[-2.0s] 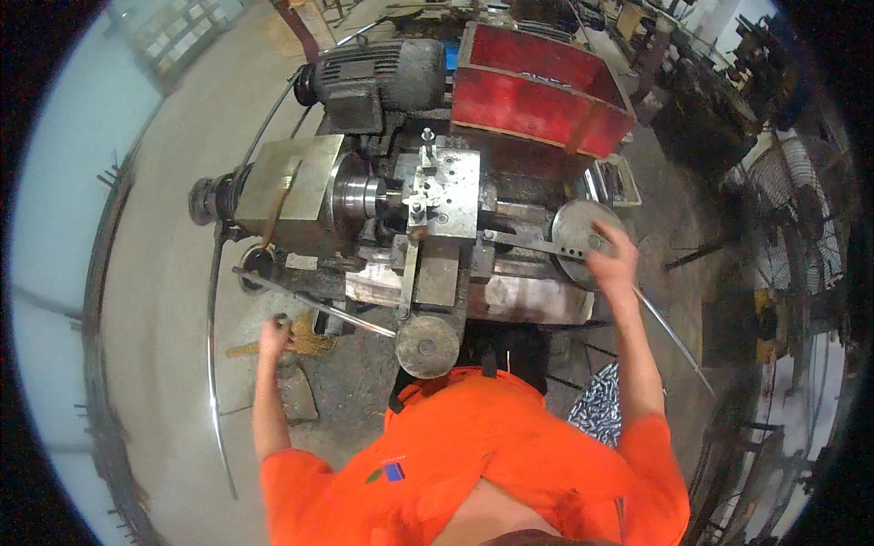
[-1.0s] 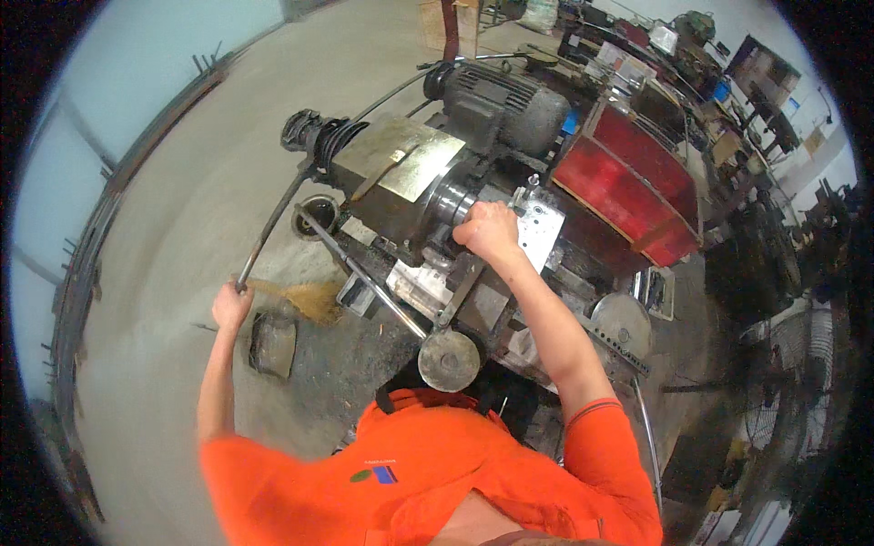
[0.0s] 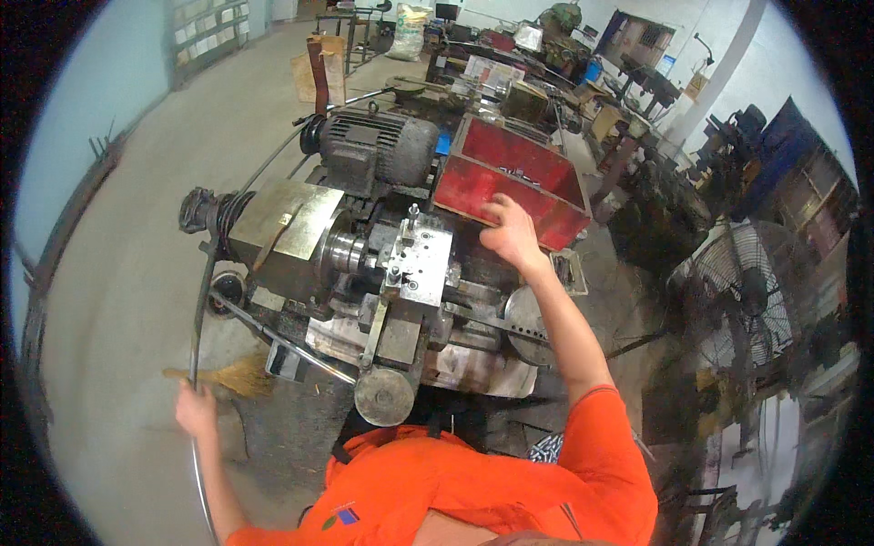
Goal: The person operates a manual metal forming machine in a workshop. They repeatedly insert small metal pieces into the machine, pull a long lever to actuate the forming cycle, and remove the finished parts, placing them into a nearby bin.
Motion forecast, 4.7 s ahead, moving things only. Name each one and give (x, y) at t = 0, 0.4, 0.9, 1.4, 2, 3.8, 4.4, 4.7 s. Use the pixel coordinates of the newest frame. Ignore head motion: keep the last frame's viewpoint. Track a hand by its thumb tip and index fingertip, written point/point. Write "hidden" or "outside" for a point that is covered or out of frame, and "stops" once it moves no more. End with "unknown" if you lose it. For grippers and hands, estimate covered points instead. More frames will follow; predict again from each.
long curved steel clamp lever: (194, 371) (205, 327) (205, 327) (205, 327) (205, 327) (195, 386) (151, 349) (154, 355)
small cylindrical metal piece: hidden hidden hidden (535, 442) (548, 437) (374, 262) (388, 262) (365, 262)
left hand: (203, 388)/(187, 386) (253, 334)/(248, 322) (322, 328)/(320, 324) (327, 332)/(322, 327) (325, 333)/(325, 328) (205, 401)/(194, 402) (140, 364)/(138, 359) (214, 350)/(206, 341)
right hand: (488, 233)/(484, 205) (580, 330)/(581, 316) (581, 446)/(592, 432) (536, 444)/(537, 440) (545, 441)/(547, 433) (375, 277)/(369, 266) (381, 279)/(374, 267) (453, 297)/(441, 275)

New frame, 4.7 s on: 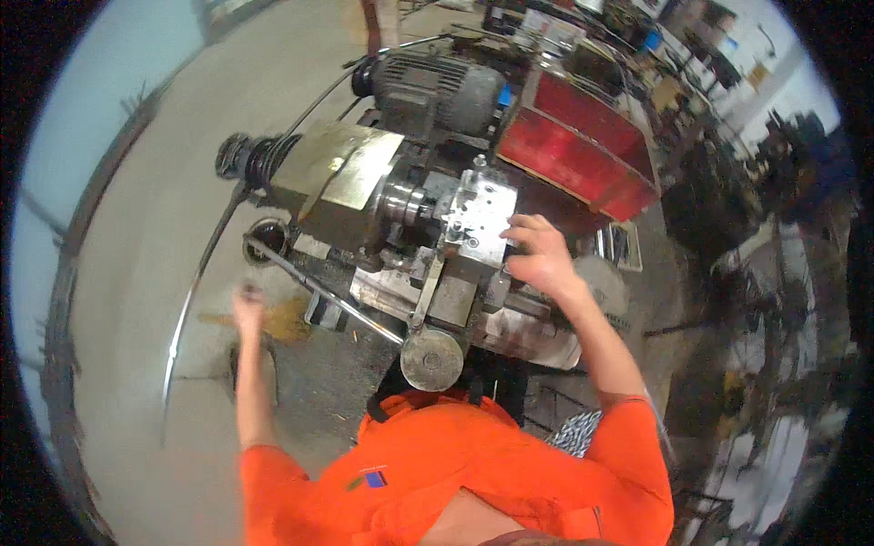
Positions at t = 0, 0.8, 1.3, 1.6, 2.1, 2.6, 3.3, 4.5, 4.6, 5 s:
long curved steel clamp lever: (187, 303) (187, 303) (187, 303) (187, 303) (187, 303) (187, 303) (187, 303) (231, 312) (235, 306) (266, 309)
steel feed lever on large disc: hidden (638, 400) (578, 408) (576, 405) (651, 389) (650, 389) (658, 393) stops
small cylindrical metal piece: (429, 210) (429, 210) (429, 210) (429, 210) (429, 210) (429, 210) (429, 210) (547, 124) (583, 107) hidden
left hand: (257, 296)/(249, 286) (272, 258)/(272, 264) (288, 251)/(285, 252) (288, 249)/(284, 254) (288, 250)/(291, 257) (323, 311)/(310, 308) (305, 313)/(296, 305) (242, 327)/(226, 327) (254, 324)/(237, 313) (366, 296)/(366, 277)
right hand: (520, 261)/(510, 236) (634, 410)/(642, 410) (561, 444)/(556, 427) (559, 441)/(556, 429) (647, 393)/(664, 376) (641, 388)/(658, 380) (604, 309)/(615, 281) (541, 170)/(542, 144) (563, 170)/(567, 131) (608, 338)/(607, 314)

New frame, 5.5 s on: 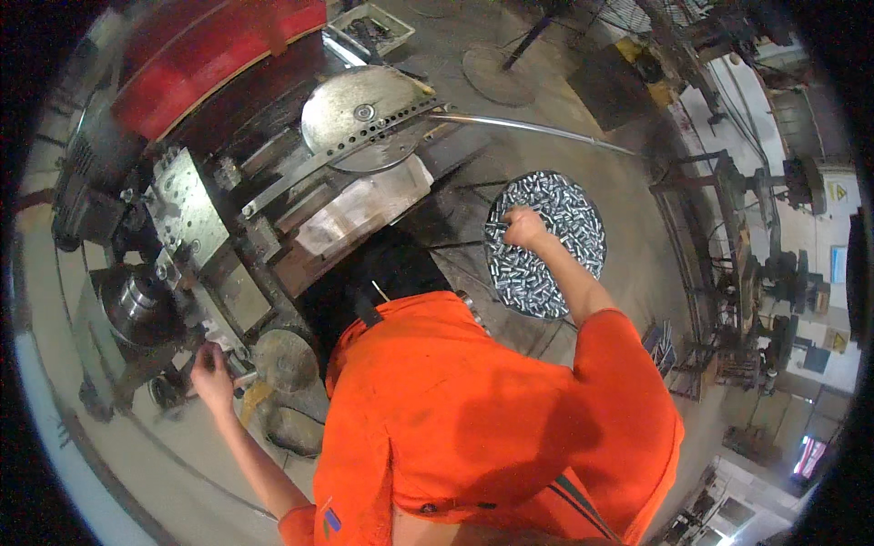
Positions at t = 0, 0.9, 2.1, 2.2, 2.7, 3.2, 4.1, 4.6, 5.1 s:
long curved steel clamp lever: (178, 450) (178, 450) (178, 450) (178, 450) (178, 450) (178, 450) (213, 500) (226, 479) (194, 484)
small cylindrical metal piece: (507, 221) (500, 200) (352, 245) (345, 239) (336, 247) (300, 238) (182, 233) (179, 244) (189, 234)
left hand: (216, 345)/(212, 344) (208, 350)/(208, 344) (350, 266)/(353, 271) (342, 260)/(351, 270) (319, 262)/(336, 270) (275, 261)/(294, 272) (196, 469)/(191, 469) (245, 473)/(243, 481) (214, 502)/(210, 502)
right hand: (510, 233)/(504, 221) (509, 214)/(494, 196) (459, 252)/(437, 230) (446, 267)/(418, 244) (364, 296)/(337, 281) (319, 289)/(285, 284) (179, 261)/(177, 254) (175, 272)/(172, 265) (182, 263)/(180, 256)

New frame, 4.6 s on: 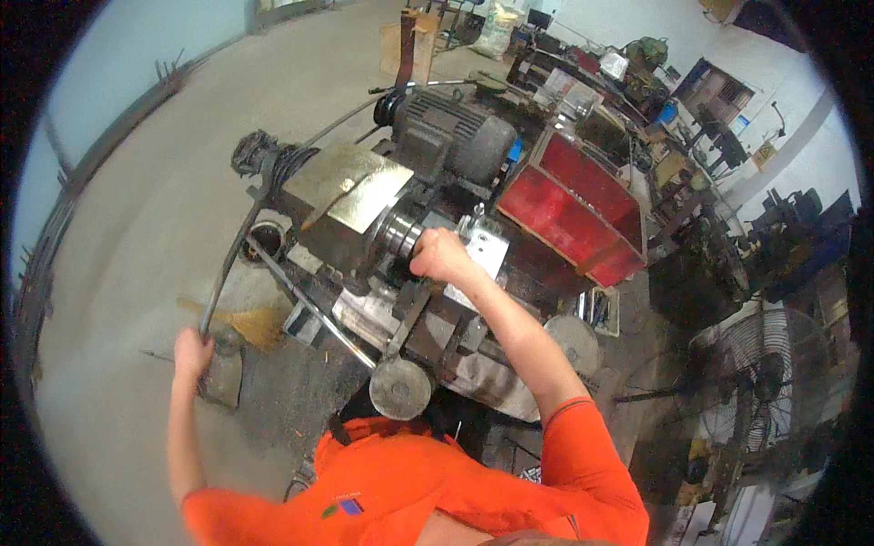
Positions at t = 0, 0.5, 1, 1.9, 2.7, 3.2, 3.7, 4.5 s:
long curved steel clamp lever: (208, 321) (175, 269) (186, 290) stops
steel feed lever on large disc: (623, 451) (623, 451) (623, 451) (613, 445) (553, 454) (601, 452) (624, 436) (624, 436)
left hand: (213, 341)/(201, 337) (156, 290)/(154, 284) (185, 304)/(178, 301) (278, 308)/(272, 300) (280, 261)/(278, 268) (282, 264)/(279, 274) (292, 315)/(279, 310) (291, 336)/(284, 326)
right hand: (424, 262)/(423, 256) (429, 266)/(428, 260) (430, 267)/(426, 255) (599, 440)/(611, 429) (519, 480)/(518, 472) (588, 465)/(600, 450) (554, 448)/(581, 432) (530, 362)/(533, 338)

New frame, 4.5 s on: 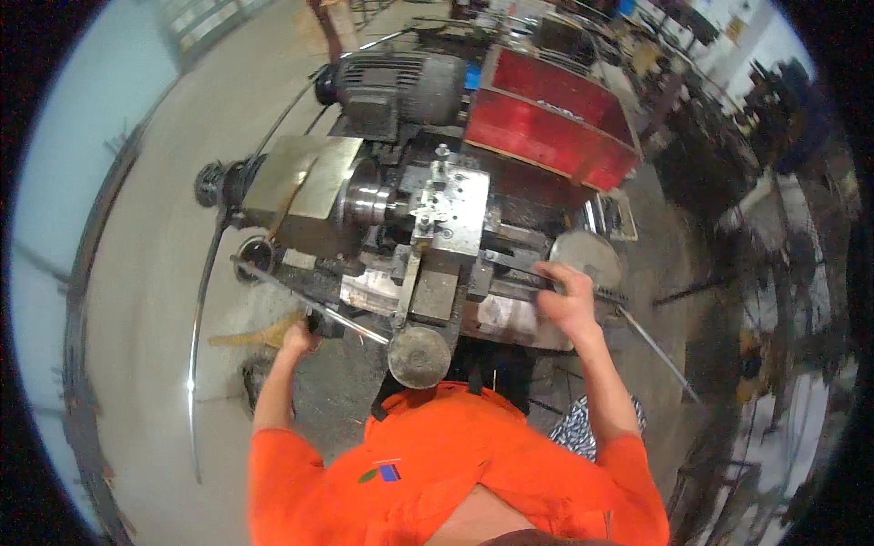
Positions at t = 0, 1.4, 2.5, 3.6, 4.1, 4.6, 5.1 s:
long curved steel clamp lever: (195, 328) (227, 331) (231, 339) (231, 339) (231, 339) (231, 339) (227, 361)
small cylindrical metal piece: (400, 207) (535, 94) hidden hidden hidden hidden hidden
small cylindrical metal piece: hidden hidden (583, 415) (509, 324) (492, 304) (429, 238) (411, 201)
left hand: (313, 334)/(304, 326) (240, 339)/(225, 339) (367, 290)/(359, 289) (506, 319)/(498, 322) (495, 309)/(480, 320) (381, 262)/(383, 273) (234, 371)/(226, 374)
right hand: (544, 294)/(541, 268) (531, 132)/(527, 108) (584, 417)/(587, 417) (527, 370)/(522, 334) (501, 347)/(490, 324) (437, 274)/(428, 255) (407, 222)/(404, 215)

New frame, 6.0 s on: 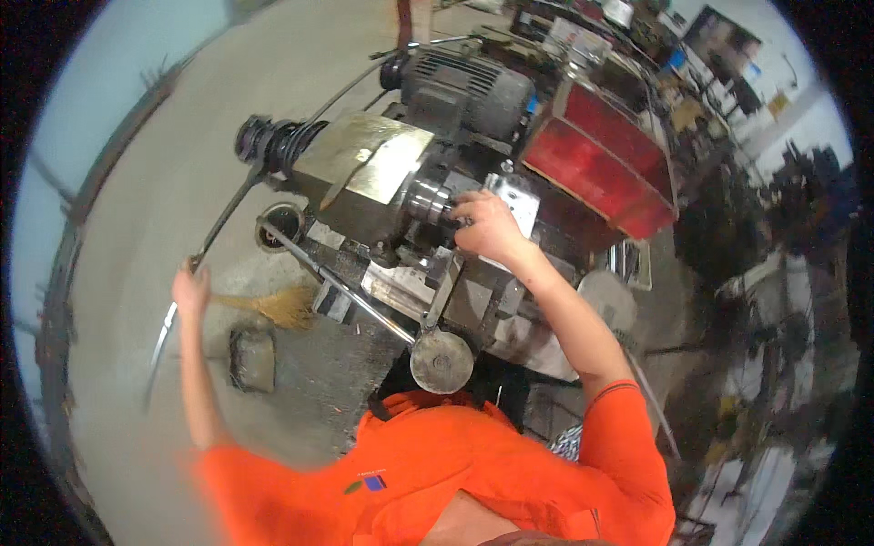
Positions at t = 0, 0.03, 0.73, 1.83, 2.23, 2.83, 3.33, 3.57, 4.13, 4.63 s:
long curved steel clamp lever: (194, 266) (197, 266) (215, 281) (215, 281) (215, 281) (215, 281) (215, 281) (215, 281) (210, 286) (202, 286)
steel feed lever on large disc: (653, 400) (653, 400) (657, 400) (597, 413) (643, 408) (667, 404) stops
small cylindrical metal piece: (457, 212) (460, 212) (449, 212) (449, 212) (449, 212) (449, 212) (449, 212) (449, 212) (439, 202) (454, 212)
left hand: (195, 267)/(190, 264) (204, 267)/(200, 263) (306, 293)/(298, 287) (290, 241)/(289, 245) (299, 241)/(295, 252) (325, 299)/(312, 303) (325, 308)/(314, 298) (324, 311)/(313, 303) (211, 287)/(200, 297) (208, 291)/(199, 300)
right hand: (466, 233)/(458, 217) (473, 236)/(465, 217) (638, 382)/(648, 364) (560, 438)/(559, 433) (625, 418)/(639, 406) (602, 410)/(624, 395) (609, 383)/(617, 369) (586, 320)/(591, 297) (446, 225)/(448, 214) (455, 229)/(453, 222)

